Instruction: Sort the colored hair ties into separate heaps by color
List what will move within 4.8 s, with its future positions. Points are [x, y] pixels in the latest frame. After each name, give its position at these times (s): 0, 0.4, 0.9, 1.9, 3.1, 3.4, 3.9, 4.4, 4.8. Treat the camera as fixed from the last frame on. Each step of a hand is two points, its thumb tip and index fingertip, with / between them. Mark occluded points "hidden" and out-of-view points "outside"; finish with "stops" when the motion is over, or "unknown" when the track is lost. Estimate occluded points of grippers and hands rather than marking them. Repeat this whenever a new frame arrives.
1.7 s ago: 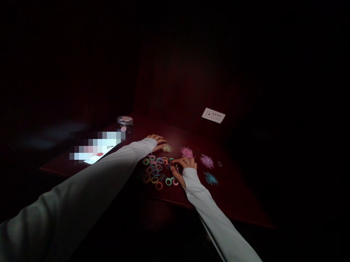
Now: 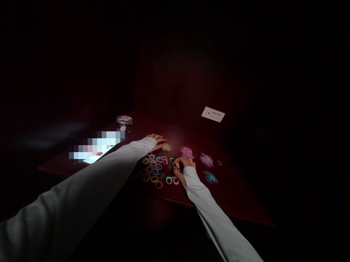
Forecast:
thin blue hair tie: hidden hidden hidden [175, 164] [217, 170] [217, 170] hidden hidden hidden
right hand: [175, 168]/[173, 165] [178, 164]/[175, 163] [173, 166]/[172, 161] [174, 161]/[174, 164] [222, 168]/[218, 171] [220, 168]/[217, 169] [201, 163]/[201, 161] [176, 166]/[177, 169] [184, 163]/[185, 166]

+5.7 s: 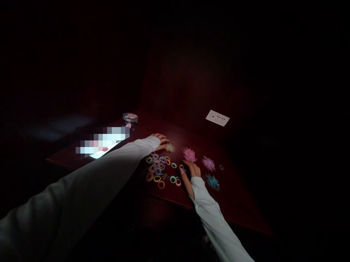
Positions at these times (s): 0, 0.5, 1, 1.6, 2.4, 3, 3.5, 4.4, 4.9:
thin blue hair tie: hidden hidden hidden [167, 173] [171, 167] [172, 166] [172, 144] [210, 155] [216, 178]
right hand: [182, 169]/[181, 162] [170, 162]/[167, 159] [166, 177]/[163, 173] [167, 175]/[166, 173] [170, 167]/[168, 165] [171, 166]/[170, 165] [171, 142]/[173, 144] [210, 153]/[206, 152] [218, 177]/[216, 178]

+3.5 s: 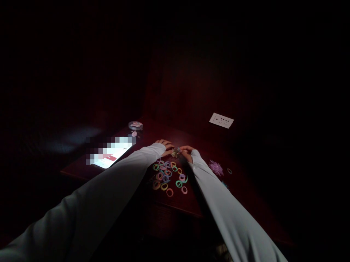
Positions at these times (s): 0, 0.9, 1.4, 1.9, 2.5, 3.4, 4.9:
thin blue hair tie: [178, 151] [217, 160] [226, 183] [226, 184] hidden hidden hidden
thin blue hair tie: hidden hidden hidden hidden hidden [170, 179] [190, 177]
right hand: [178, 149]/[179, 150] [218, 158]/[214, 157] [227, 182]/[225, 184] [226, 180]/[228, 185] [213, 182]/[214, 181] [169, 180]/[169, 177] [191, 176]/[190, 179]

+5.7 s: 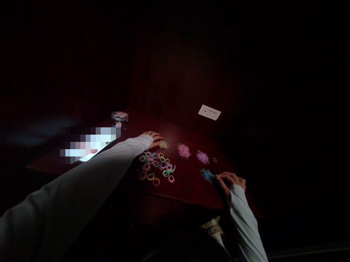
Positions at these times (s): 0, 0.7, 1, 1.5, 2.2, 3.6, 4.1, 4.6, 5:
thin blue hair tie: hidden hidden hidden [162, 166] [210, 173] hidden hidden hidden hidden
thin yellow hair tie: hidden hidden hidden hidden hidden [161, 168] [164, 143] hidden hidden
right hand: [218, 172]/[216, 176] [171, 170]/[171, 168] [160, 168]/[163, 167] [162, 165]/[162, 167] [212, 169]/[210, 173] [162, 166]/[162, 168] [165, 141]/[165, 144] [173, 155]/[171, 154] [164, 163]/[164, 160]

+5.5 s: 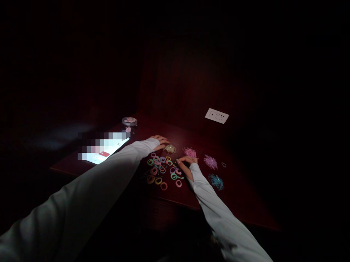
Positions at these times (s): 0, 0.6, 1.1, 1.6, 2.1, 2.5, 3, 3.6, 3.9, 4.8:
thin purple hair tie: hidden hidden hidden hidden hidden hidden [178, 162] [177, 161] [176, 161] [213, 162]
right hand: [176, 160]/[175, 164] [174, 166]/[174, 165] [175, 161]/[176, 164] [177, 160]/[176, 164] [176, 163]/[177, 163] [176, 162]/[174, 160] [177, 161]/[175, 161] [177, 161]/[175, 161] [177, 160]/[174, 160] [217, 163]/[209, 161]

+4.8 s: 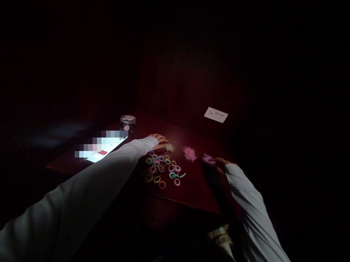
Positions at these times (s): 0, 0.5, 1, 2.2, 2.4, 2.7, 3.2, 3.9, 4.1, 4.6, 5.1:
thin blue hair tie: hidden hidden hidden hidden hidden hidden [160, 174] [198, 162] [220, 171] hidden hidden
right hand: [216, 162]/[207, 159] [187, 158]/[185, 155] [167, 168]/[165, 164] [222, 172]/[221, 176] [218, 169]/[219, 172] [178, 165]/[177, 165] [164, 177]/[162, 175] [199, 162]/[198, 163] [220, 171]/[219, 174] [195, 164]/[194, 165] [165, 170]/[163, 167]

